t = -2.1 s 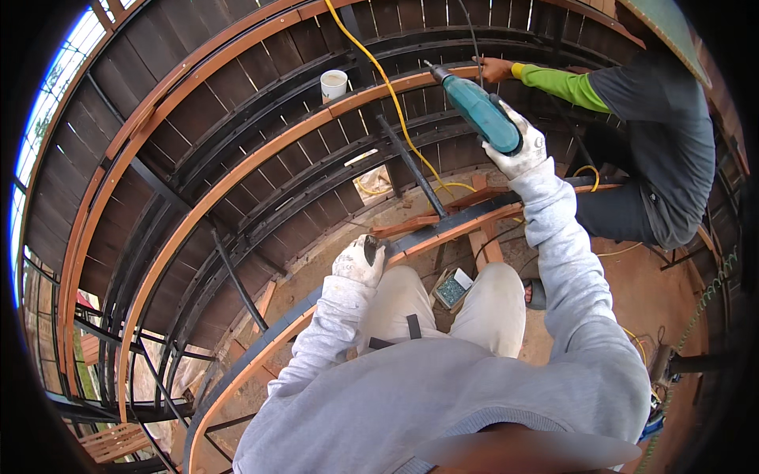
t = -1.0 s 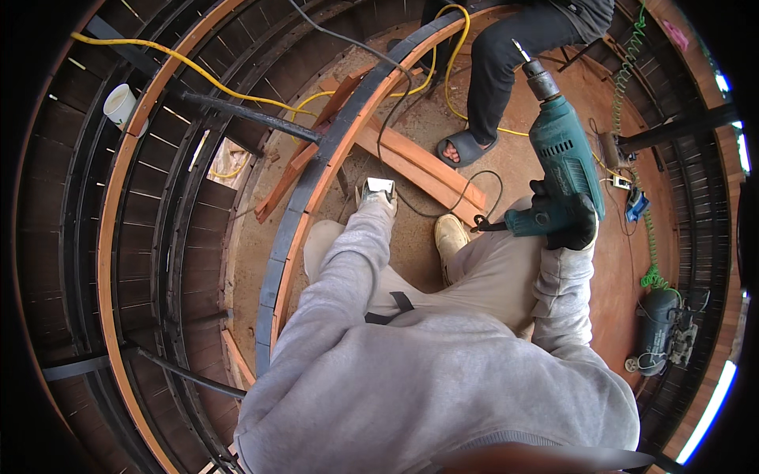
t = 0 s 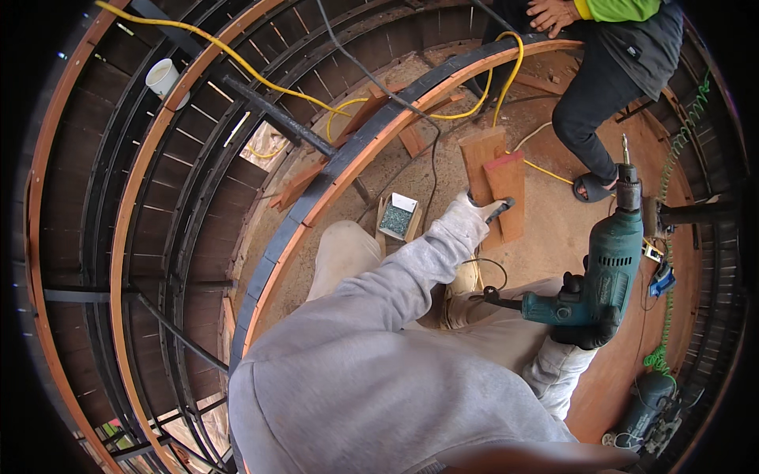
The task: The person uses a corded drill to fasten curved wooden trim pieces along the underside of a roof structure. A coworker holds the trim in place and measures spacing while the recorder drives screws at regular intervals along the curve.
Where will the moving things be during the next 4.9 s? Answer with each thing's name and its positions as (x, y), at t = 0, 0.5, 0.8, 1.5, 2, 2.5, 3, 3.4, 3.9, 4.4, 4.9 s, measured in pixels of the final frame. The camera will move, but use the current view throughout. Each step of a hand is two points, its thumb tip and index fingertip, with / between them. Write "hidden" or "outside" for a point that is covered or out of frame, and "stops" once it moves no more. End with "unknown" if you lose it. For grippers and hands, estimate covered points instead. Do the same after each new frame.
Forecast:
teal corded drill: (613, 261) (598, 198) (584, 192) (594, 203) (585, 220) (591, 229) (581, 205) (513, 243) (492, 228) (494, 160) (504, 51)
pair of short wooden boards: (496, 184) (102, 247) (117, 198) (284, 225) stops
small metal screw: hidden hidden hidden hidden hidden hidden hidden hidden (304, 82) (338, 39) outside
right hand: (614, 309)/(599, 262) (611, 245)/(595, 200) (600, 238)/(577, 190) (609, 244)/(588, 196) (602, 270)/(586, 220) (604, 278)/(586, 231) (596, 255)/(573, 210) (551, 318)/(537, 220) (538, 305)/(521, 190) (522, 226)/(525, 136) (540, 104)/(532, 41)

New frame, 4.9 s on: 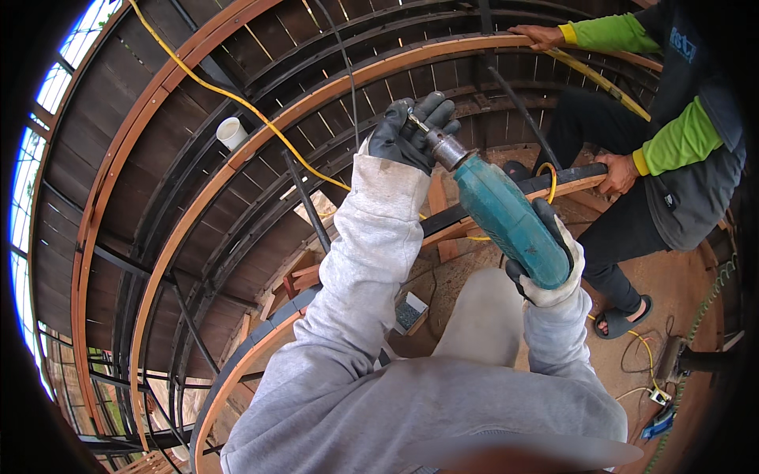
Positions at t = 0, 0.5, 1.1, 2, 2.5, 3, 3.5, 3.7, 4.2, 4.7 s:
teal corded drill: (504, 213) (532, 191) (524, 180) (444, 105) (413, 120) stops
small metal screw: (409, 113) (436, 106) (446, 114) hidden hidden hidden (374, 73) (369, 74) stops
left hand: (393, 106)/(407, 102) (421, 100)/(435, 97) (434, 106)/(440, 106) (383, 68)/(392, 69) (362, 74)/(371, 76) (361, 74)/(371, 76) (384, 88)/(400, 95) (391, 93)/(409, 101) (390, 90)/(412, 97) (390, 90)/(409, 94)
right hand: (521, 276)/(540, 203) (555, 241)/(559, 174) (536, 231)/(548, 168) (458, 143)/(451, 101) (427, 157)/(417, 113) (423, 159)/(415, 117) (422, 157)/(421, 109) (414, 158)/(417, 109) stops

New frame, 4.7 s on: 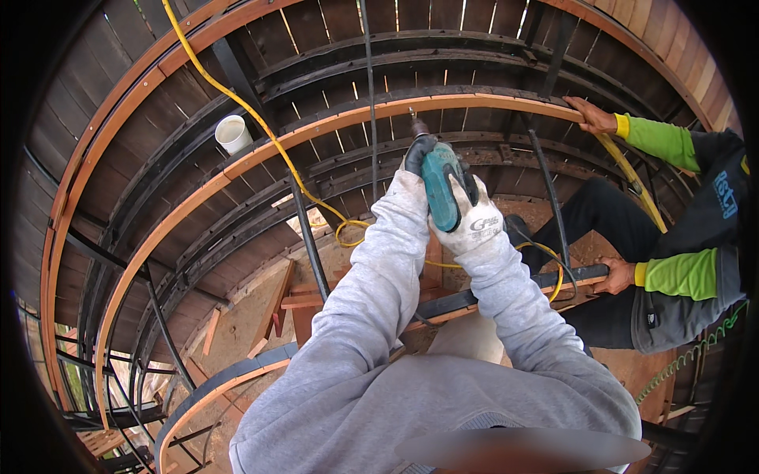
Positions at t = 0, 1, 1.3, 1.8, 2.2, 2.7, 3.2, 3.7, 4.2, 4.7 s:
left hand: (428, 139)/(446, 148) (428, 139)/(442, 145) (426, 136)/(444, 144) (424, 139)/(438, 144) (429, 139)/(439, 141) stops

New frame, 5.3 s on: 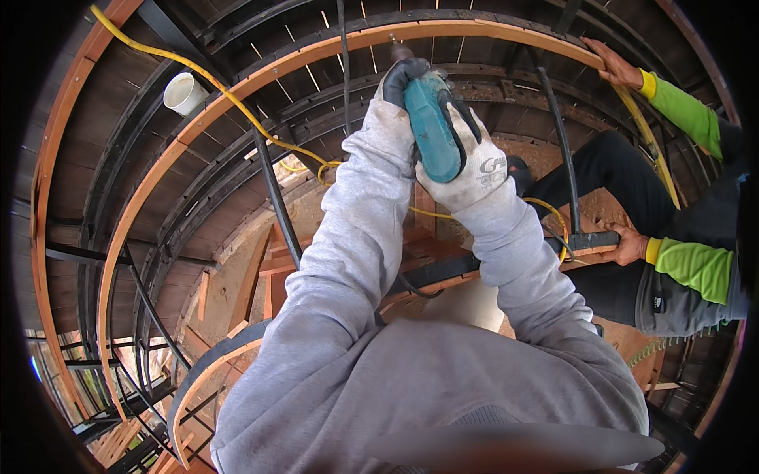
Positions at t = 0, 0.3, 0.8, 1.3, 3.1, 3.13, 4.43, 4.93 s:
teal corded drill: (433, 123) (432, 122) (431, 121) (428, 120) (460, 134) (463, 137) (421, 105) (454, 84)
left hand: (415, 67)/(425, 67) (415, 65)/(424, 64) (413, 66)/(425, 66) (412, 59)/(432, 64) (360, 303)/(355, 299) (366, 299)/(362, 295) (382, 298)/(375, 286) (372, 254)/(366, 228)
right hand: (422, 169)/(447, 107) (421, 169)/(446, 104) (424, 164)/(435, 104) (427, 159)/(435, 106) (443, 130)/(458, 80) (440, 130)/(459, 76) (422, 149)/(443, 94) (452, 116)/(477, 68)

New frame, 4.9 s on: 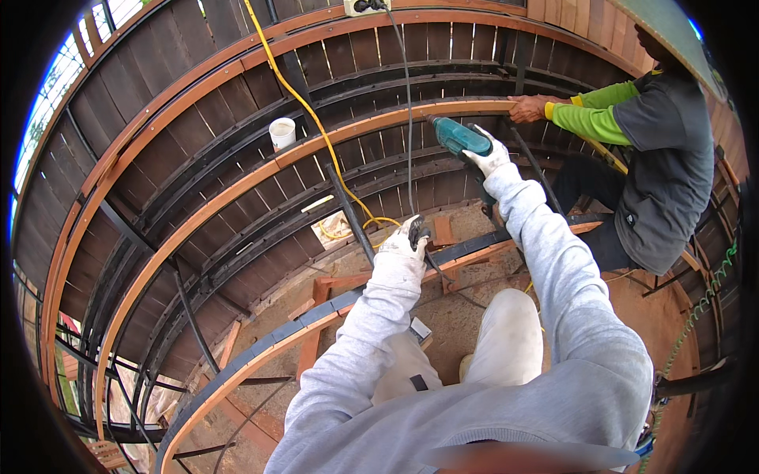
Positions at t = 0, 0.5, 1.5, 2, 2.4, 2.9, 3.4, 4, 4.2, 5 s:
teal corded drill: (460, 137) (570, 142) (497, 178) (544, 218) (544, 219) (537, 221) (545, 157) (528, 153) (524, 152) (522, 151)
small metal screw: hidden hidden hidden hidden (462, 164) (474, 150) (522, 90) (503, 101) (497, 101) (496, 102)
left hand: (424, 238)/(419, 221) (417, 237)/(416, 225) (380, 236)/(380, 229) (435, 166)/(437, 160) (452, 161)/(455, 157) (468, 144)/(471, 146) (460, 127)/(451, 121) (446, 119)/(438, 100) stops
right hand: (462, 156)/(471, 127) (586, 162)/(578, 137) (512, 163)/(495, 160) (576, 234)/(546, 212) (578, 238)/(547, 210) (560, 252)/(548, 212) (551, 168)/(541, 159) (538, 160)/(529, 159) stops

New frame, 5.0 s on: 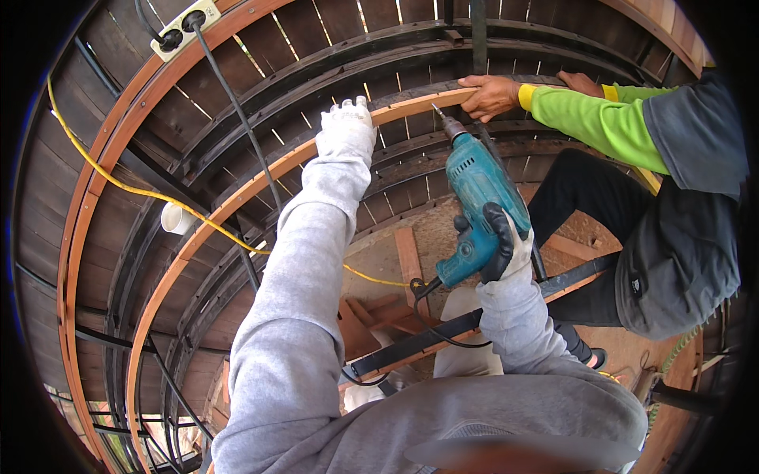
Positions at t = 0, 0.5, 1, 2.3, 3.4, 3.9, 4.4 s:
left hand: (371, 127)/(358, 102) (378, 130)/(358, 99) (398, 124)/(380, 94) (417, 115)/(400, 95) stops
right hand: (500, 208)/(488, 196) (486, 210)/(483, 196) (476, 214)/(491, 189) (468, 220)/(499, 173) (468, 220)/(496, 176) (484, 231)/(497, 194) (480, 223)/(502, 185)

